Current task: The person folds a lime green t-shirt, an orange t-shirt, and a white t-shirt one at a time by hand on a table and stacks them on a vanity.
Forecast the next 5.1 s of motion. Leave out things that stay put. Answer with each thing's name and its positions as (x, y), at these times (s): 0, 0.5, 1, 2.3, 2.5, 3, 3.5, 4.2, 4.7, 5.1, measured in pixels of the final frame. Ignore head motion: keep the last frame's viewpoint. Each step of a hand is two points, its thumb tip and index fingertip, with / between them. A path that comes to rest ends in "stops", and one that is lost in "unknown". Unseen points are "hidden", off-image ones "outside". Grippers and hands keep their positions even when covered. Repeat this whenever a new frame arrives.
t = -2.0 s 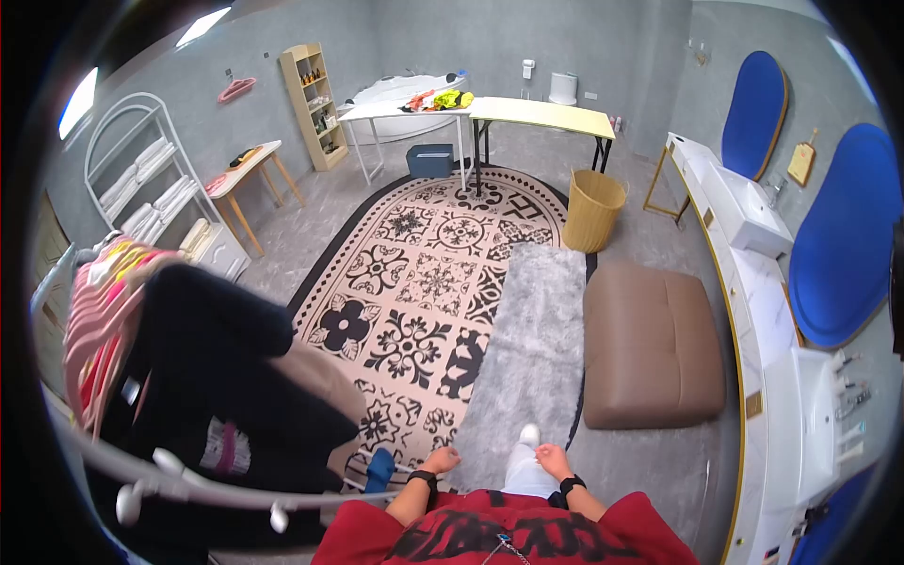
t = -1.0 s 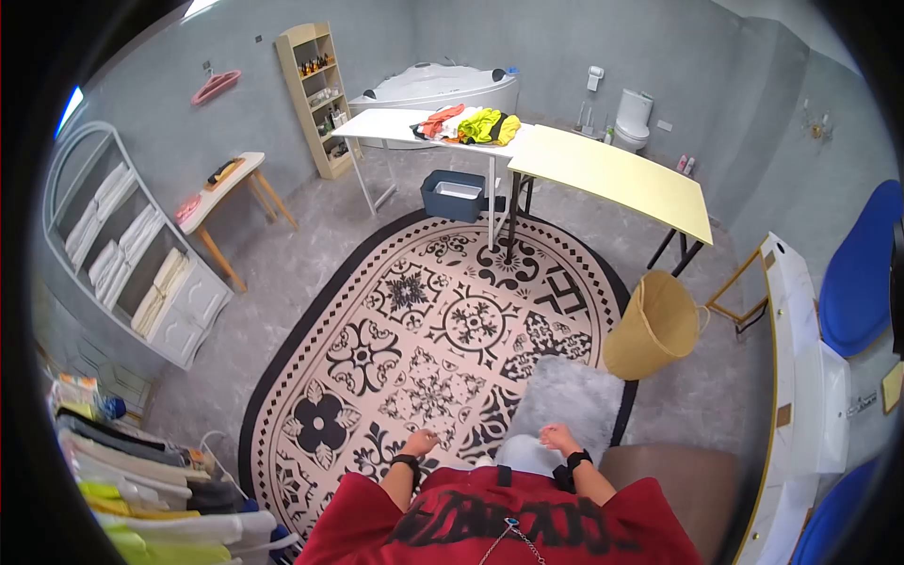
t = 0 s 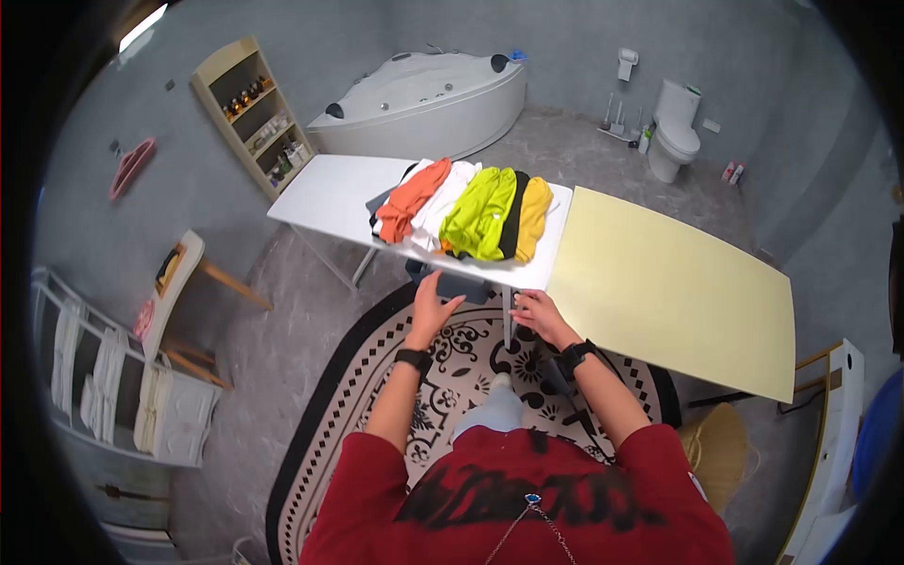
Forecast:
lime green t-shirt: (479, 212) (484, 204) (512, 147) (637, 260) (639, 261) (629, 279) (636, 263) (634, 283) (641, 263) (645, 251)
left hand: (461, 298)/(440, 270) (462, 190)/(463, 181) (531, 146)/(549, 132) (568, 213)/(568, 216) (563, 201)/(563, 208) (581, 196)/(571, 184) (627, 278)/(611, 273) (613, 306)/(594, 301) (591, 251)/(582, 241) (630, 268)/(622, 271)
right hand: (517, 299)/(521, 293) (497, 217)/(497, 223) (537, 134)/(531, 124) (727, 249)/(727, 245) (739, 269)/(740, 266) (724, 292)/(726, 294) (666, 281)/(671, 271) (694, 271)/(702, 265) (671, 289)/(674, 271) (670, 288)/(686, 276)

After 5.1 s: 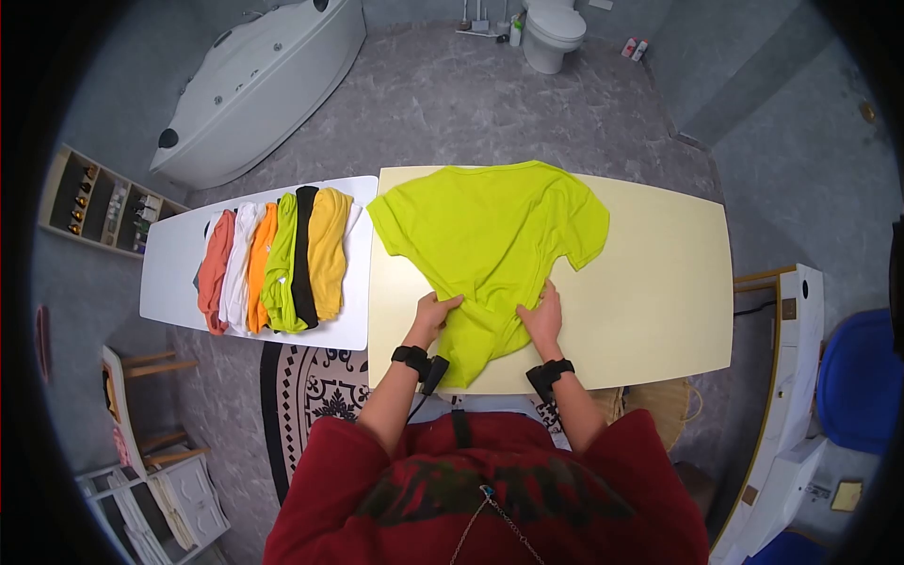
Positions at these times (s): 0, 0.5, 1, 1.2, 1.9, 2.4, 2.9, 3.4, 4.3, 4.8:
lime green t-shirt: (489, 247) (488, 253) (490, 266) (490, 271) (490, 290) (493, 290) (497, 289) (493, 277) stops
left hand: (461, 295)/(453, 296) (436, 302)/(429, 301) (428, 348)/(417, 339) (403, 346)/(403, 339) (397, 371)/(393, 377) (401, 364)/(390, 350) (425, 372)/(430, 321) (426, 367)/(431, 315) (428, 341)/(422, 298) (392, 263)/(380, 240)
right hand: (527, 305)/(551, 279) (554, 318)/(568, 296) (565, 336)/(589, 310) (578, 342)/(596, 320) (576, 370)/(587, 340) (580, 351)/(590, 331) (599, 325)/(611, 311) (609, 230)/(605, 231) (551, 287)/(581, 247) (554, 287)/(586, 240)

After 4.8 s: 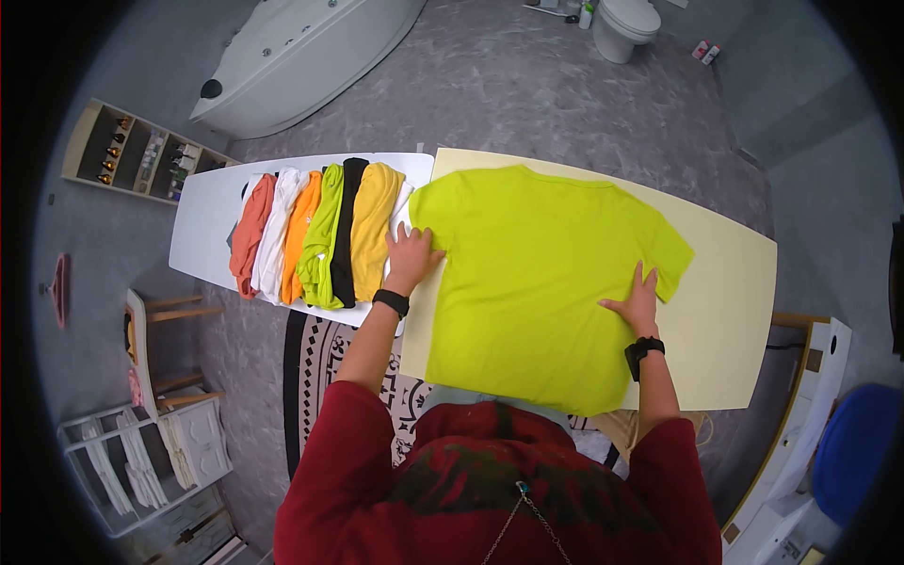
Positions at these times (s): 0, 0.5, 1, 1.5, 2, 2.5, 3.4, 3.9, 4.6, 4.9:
lime green t-shirt: (538, 282) (548, 278) (555, 281) (549, 283) (550, 287) (550, 285) (537, 274) (565, 272) (559, 285) (558, 293)
left hand: (440, 254)/(431, 228) (458, 273)/(464, 219) (439, 306)/(426, 284) (442, 377)/(434, 372) (427, 368)/(426, 365) (461, 363)/(467, 327) (434, 214)/(433, 220) (543, 209)/(547, 191) (458, 392)/(453, 372) (492, 420)/(485, 412)
right hand: (602, 304)/(643, 262) (606, 298)/(647, 255) (655, 345)/(665, 340) (605, 411)/(607, 409) (609, 423)/(611, 424) (628, 344)/(652, 320) (606, 257)/(611, 247) (563, 203)/(559, 202) (576, 223)/(588, 216) (581, 214)/(587, 211)

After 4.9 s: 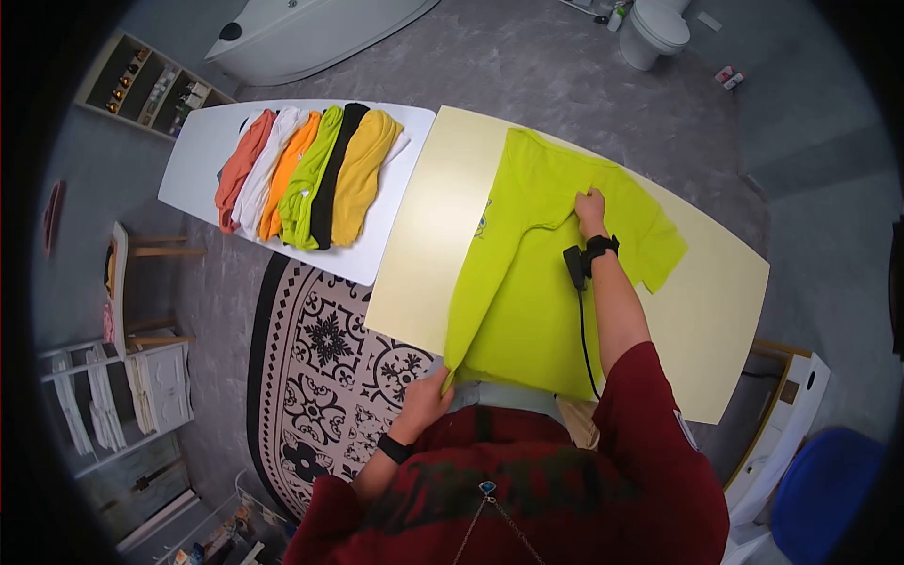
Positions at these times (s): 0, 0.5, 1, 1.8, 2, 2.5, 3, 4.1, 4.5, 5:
lime green t-shirt: (540, 266) (547, 269) (563, 262) (546, 255) (548, 258) (546, 259) (539, 265) (539, 270) (540, 270) (534, 293)
left hand: (451, 386)/(445, 377) (472, 397)/(473, 371) (502, 322)/(509, 304) (547, 225)/(544, 208) (557, 232)/(565, 203) (537, 319)/(573, 286) (554, 311)/(568, 281) (575, 276)/(600, 240) (490, 366)/(484, 361) (462, 387)/(457, 377)
right hand: (576, 192)/(582, 191) (598, 205)/(611, 192) (664, 247)/(665, 249) (574, 186)/(580, 184) (577, 226)/(583, 210) (582, 352)/(600, 342) (543, 379)/(556, 367) (523, 426)/(526, 414) (549, 403)/(553, 394) (536, 410)/(538, 399)

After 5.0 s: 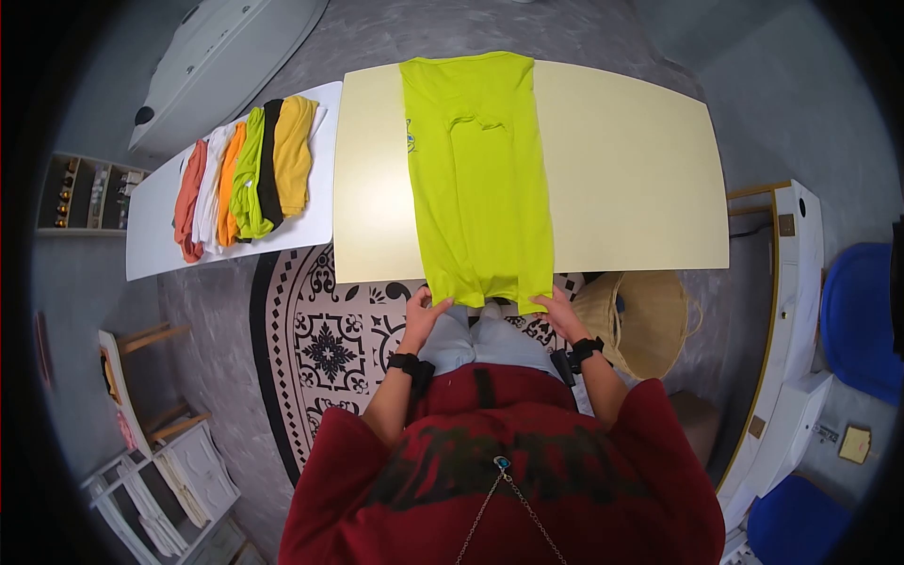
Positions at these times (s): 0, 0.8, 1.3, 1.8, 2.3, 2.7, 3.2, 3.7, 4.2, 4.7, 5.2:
lime green t-shirt: (479, 181) (479, 183) (474, 196) (474, 195) (473, 177) (472, 187) (471, 197) (467, 205) (465, 168) (462, 161) (462, 159)
left hand: (449, 302)/(441, 295) (438, 299)/(441, 289) (400, 307)/(394, 306) (430, 329)/(427, 327) (433, 299)/(410, 277) (426, 306)/(423, 307) (423, 336)/(412, 311) (407, 342)/(412, 330) (399, 176)/(410, 172) (402, 166)/(401, 167) (397, 166)/(391, 168)
right hand: (532, 298)/(531, 288) (533, 299)/(529, 291) (542, 299)/(538, 293) (536, 304)/(536, 300) (528, 292)/(541, 271) (530, 290)/(538, 271) (542, 308)/(548, 295) (548, 323)/(548, 317) (532, 179)/(521, 176) (527, 168)/(533, 169) (533, 165)/(541, 161)

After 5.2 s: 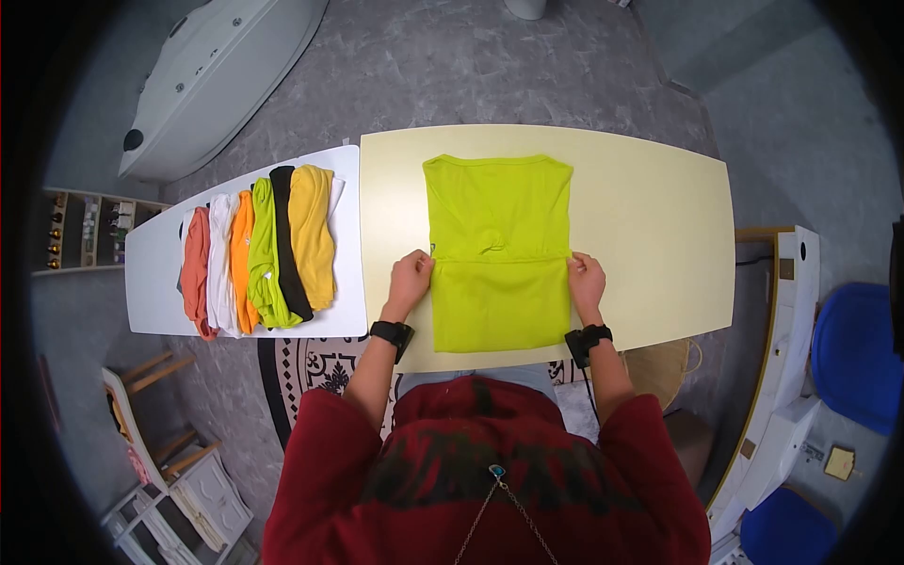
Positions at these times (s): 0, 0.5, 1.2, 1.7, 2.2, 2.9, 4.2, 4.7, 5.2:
lime green t-shirt: (500, 254) (497, 251) (502, 278) (497, 289) (515, 259) (495, 292) (587, 547) outside outside
left hand: (434, 263)/(427, 263) (445, 189)/(433, 177) (436, 333)/(451, 314) (447, 309)/(464, 278) (504, 368)/(501, 341) (449, 300)/(424, 284) (603, 530)/(602, 527) outside outside
right hand: (569, 261)/(577, 255) (550, 174)/(554, 175) (581, 304)/(576, 296) (540, 263)/(539, 242) (463, 247)/(467, 222) (548, 310)/(560, 300) (564, 564)/(563, 561) outside outside

